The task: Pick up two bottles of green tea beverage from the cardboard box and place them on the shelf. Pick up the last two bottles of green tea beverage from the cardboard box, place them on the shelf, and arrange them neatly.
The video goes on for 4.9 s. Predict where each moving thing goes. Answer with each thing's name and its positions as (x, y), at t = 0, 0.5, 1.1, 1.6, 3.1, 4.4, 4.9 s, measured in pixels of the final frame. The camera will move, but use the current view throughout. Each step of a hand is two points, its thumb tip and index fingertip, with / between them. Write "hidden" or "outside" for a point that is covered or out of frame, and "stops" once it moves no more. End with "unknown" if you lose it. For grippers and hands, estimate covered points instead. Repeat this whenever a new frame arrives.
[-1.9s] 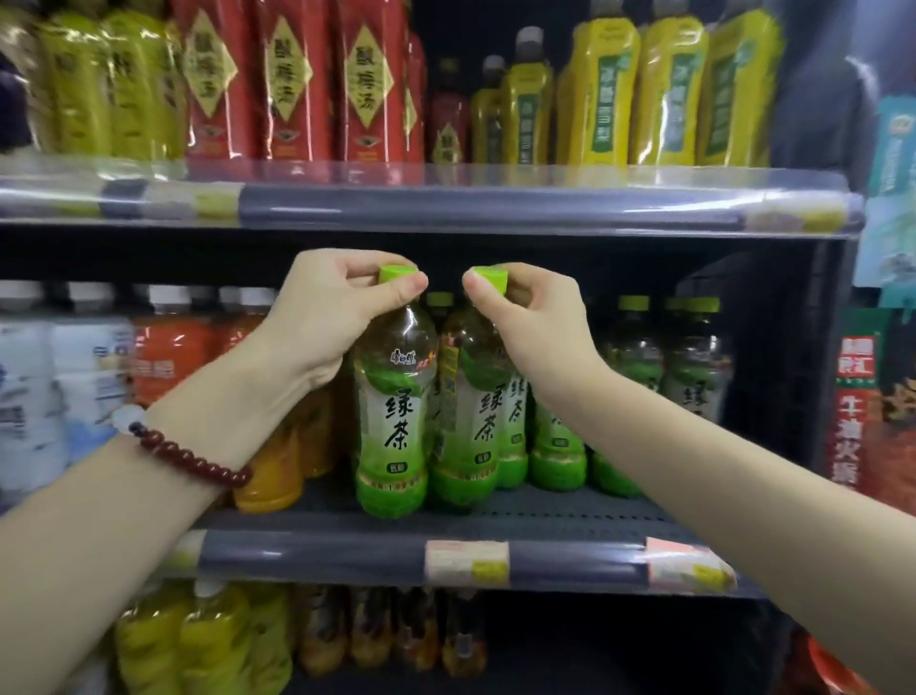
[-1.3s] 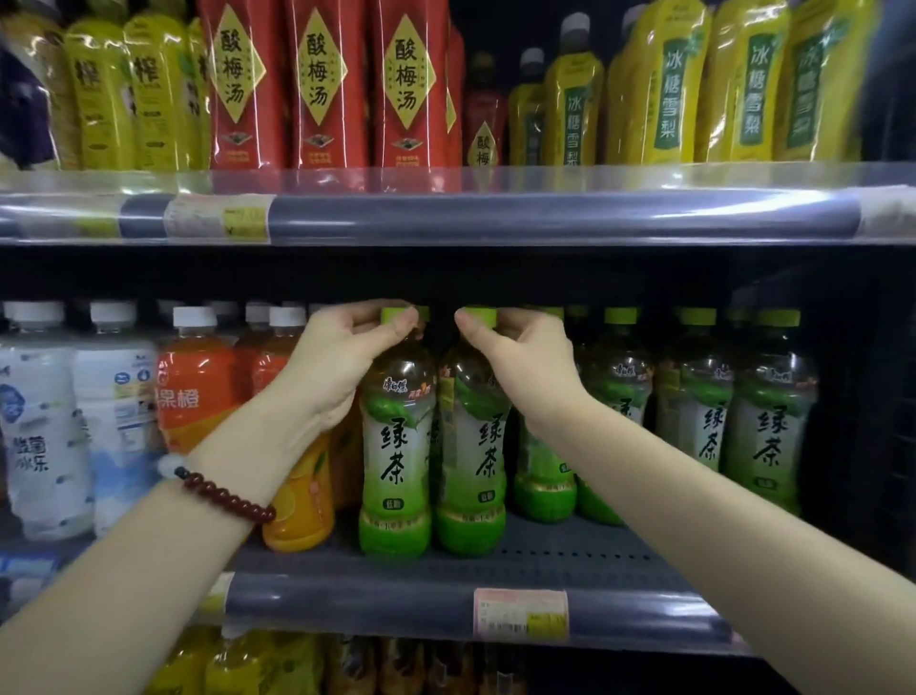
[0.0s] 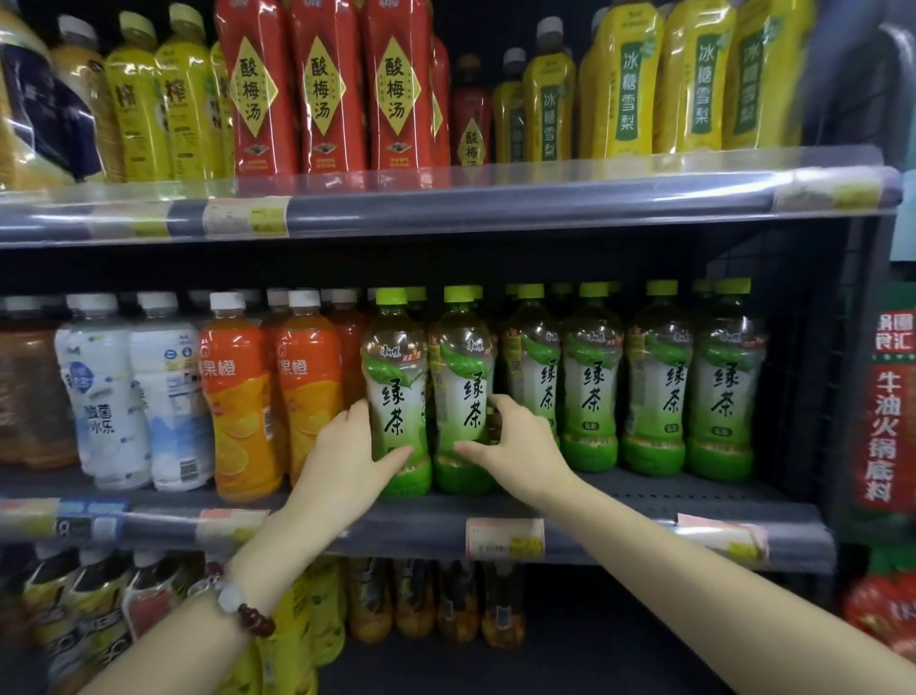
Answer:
left hand: (414, 443)/(385, 408) (560, 493)/(540, 459) outside outside outside outside outside
right hand: (455, 439)/(484, 390) (605, 507)/(608, 468) outside outside outside outside outside

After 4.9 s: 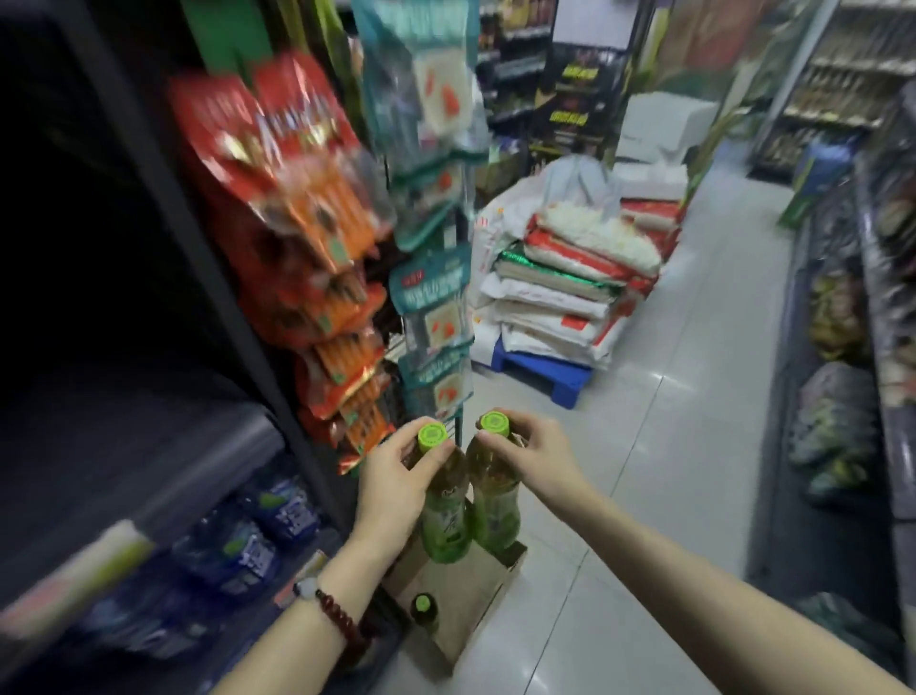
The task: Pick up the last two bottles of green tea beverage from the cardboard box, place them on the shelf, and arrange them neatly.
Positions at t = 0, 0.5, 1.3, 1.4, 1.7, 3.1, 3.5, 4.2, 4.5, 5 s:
green tea bottle: (442, 496) (126, 511) hidden hidden hidden hidden hidden hidden hidden hidden
green tea bottle: (495, 484) (327, 453) hidden hidden hidden hidden hidden hidden hidden hidden
left hand: (451, 440)/(450, 422) (227, 189)/(246, 183) unknown
right hand: (476, 434)/(475, 434) (345, 197)/(342, 229) unknown

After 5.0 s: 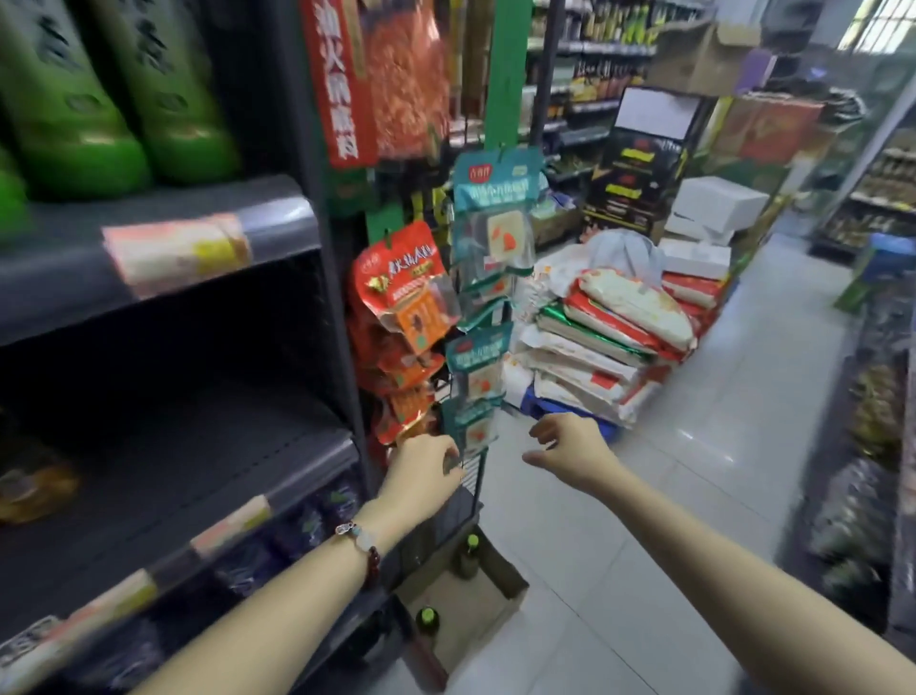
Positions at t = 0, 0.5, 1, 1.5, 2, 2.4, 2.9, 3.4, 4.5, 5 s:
green tea bottle: (428, 628) (428, 628) (428, 628) (434, 618) (448, 599) (438, 606) (450, 577) (477, 493) (275, 187) hidden
green tea bottle: (468, 556) (468, 556) (468, 556) (468, 556) (468, 561) (465, 575) (475, 576) (507, 499) (415, 247) outside
left hand: (462, 465)/(458, 454) (457, 555)/(451, 545) (437, 606)/(431, 594) (429, 611)/(430, 592) (454, 590)/(448, 575) (436, 583)/(434, 580) (452, 553)/(449, 552) (482, 457)/(480, 456) outside/(326, 48) unknown
right hand: (519, 455)/(532, 435) (506, 545)/(509, 531) (486, 604)/(488, 595) (471, 572)/(474, 564) (464, 552)/(468, 540) (466, 562)/(468, 552) (470, 558)/(475, 553) (498, 461)/(501, 462) (353, 12)/(390, 111) unknown

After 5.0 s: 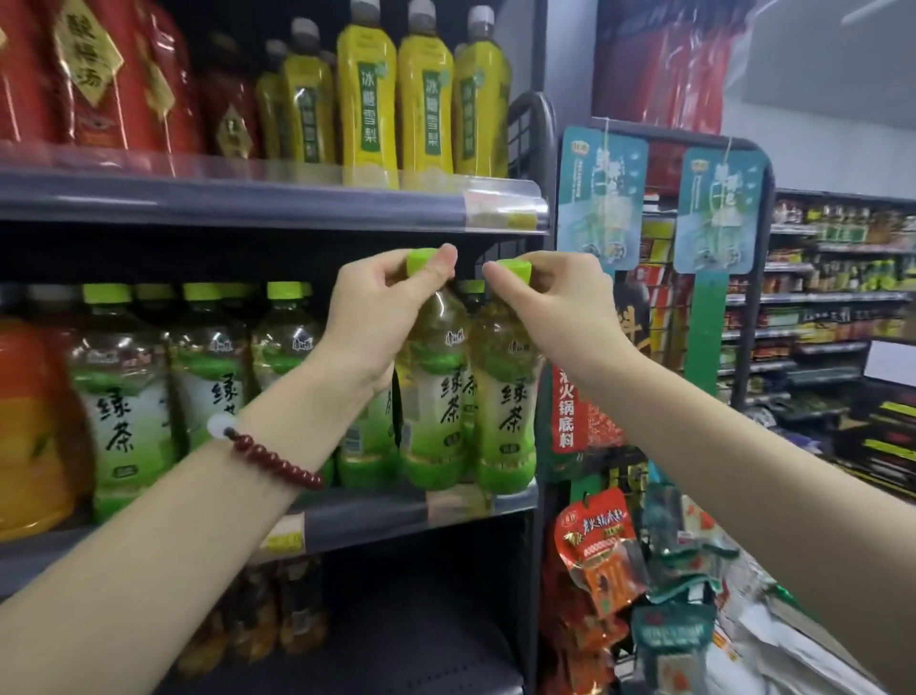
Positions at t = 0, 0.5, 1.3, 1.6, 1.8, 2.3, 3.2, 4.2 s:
green tea bottle: (507, 380) (494, 375) (487, 378) stops
left hand: (457, 246)/(461, 268) (458, 281)/(462, 287) (443, 288)/(426, 258) (453, 347)/(433, 293) (458, 410)/(420, 347) (439, 405)/(398, 383) (453, 414)/(388, 381) (341, 455)/(334, 445)
right hand: (486, 259)/(498, 294) (487, 284)/(487, 298) (476, 289)/(478, 297) (476, 352)/(512, 317) (476, 407)/(497, 371) (479, 408)/(502, 375) (486, 415)/(503, 379) (446, 458)/(449, 429)

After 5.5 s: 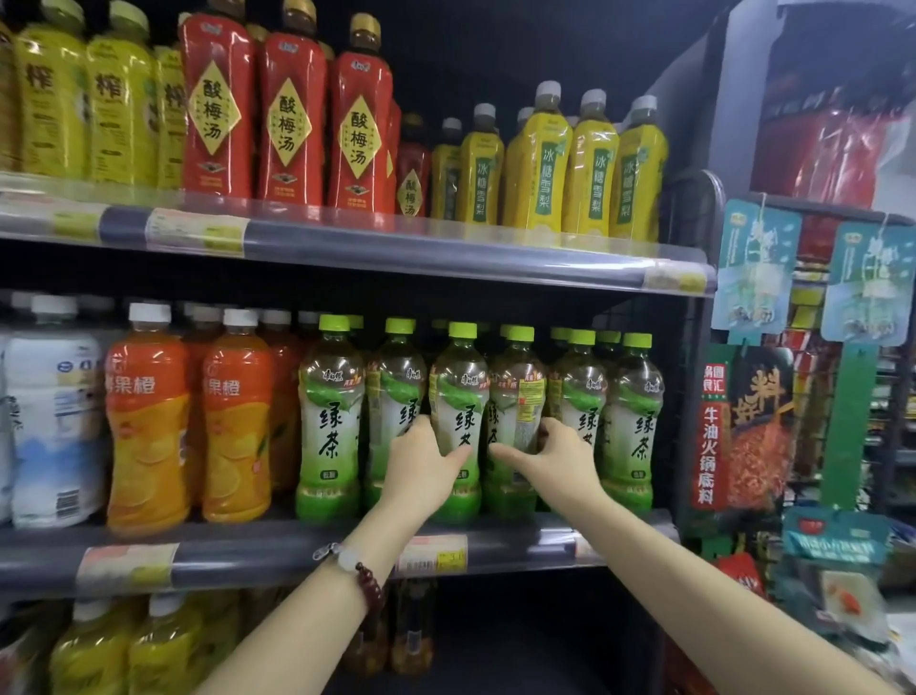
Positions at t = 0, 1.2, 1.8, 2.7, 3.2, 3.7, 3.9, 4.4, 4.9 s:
left hand: (467, 434)/(429, 408) (470, 449)/(432, 427) (465, 462)/(424, 420) (316, 478)/(291, 438) (341, 454)/(316, 423) (330, 451)/(314, 419) (325, 453)/(313, 419) (325, 457)/(308, 426) (333, 460)/(314, 452)
right hand: (489, 443)/(514, 432) (501, 451)/(521, 422) (510, 458)/(534, 457) (380, 479)/(414, 436) (366, 450)/(408, 425) (374, 443)/(414, 418) (363, 444)/(404, 431) (367, 448)/(397, 452) (389, 472)/(407, 444)

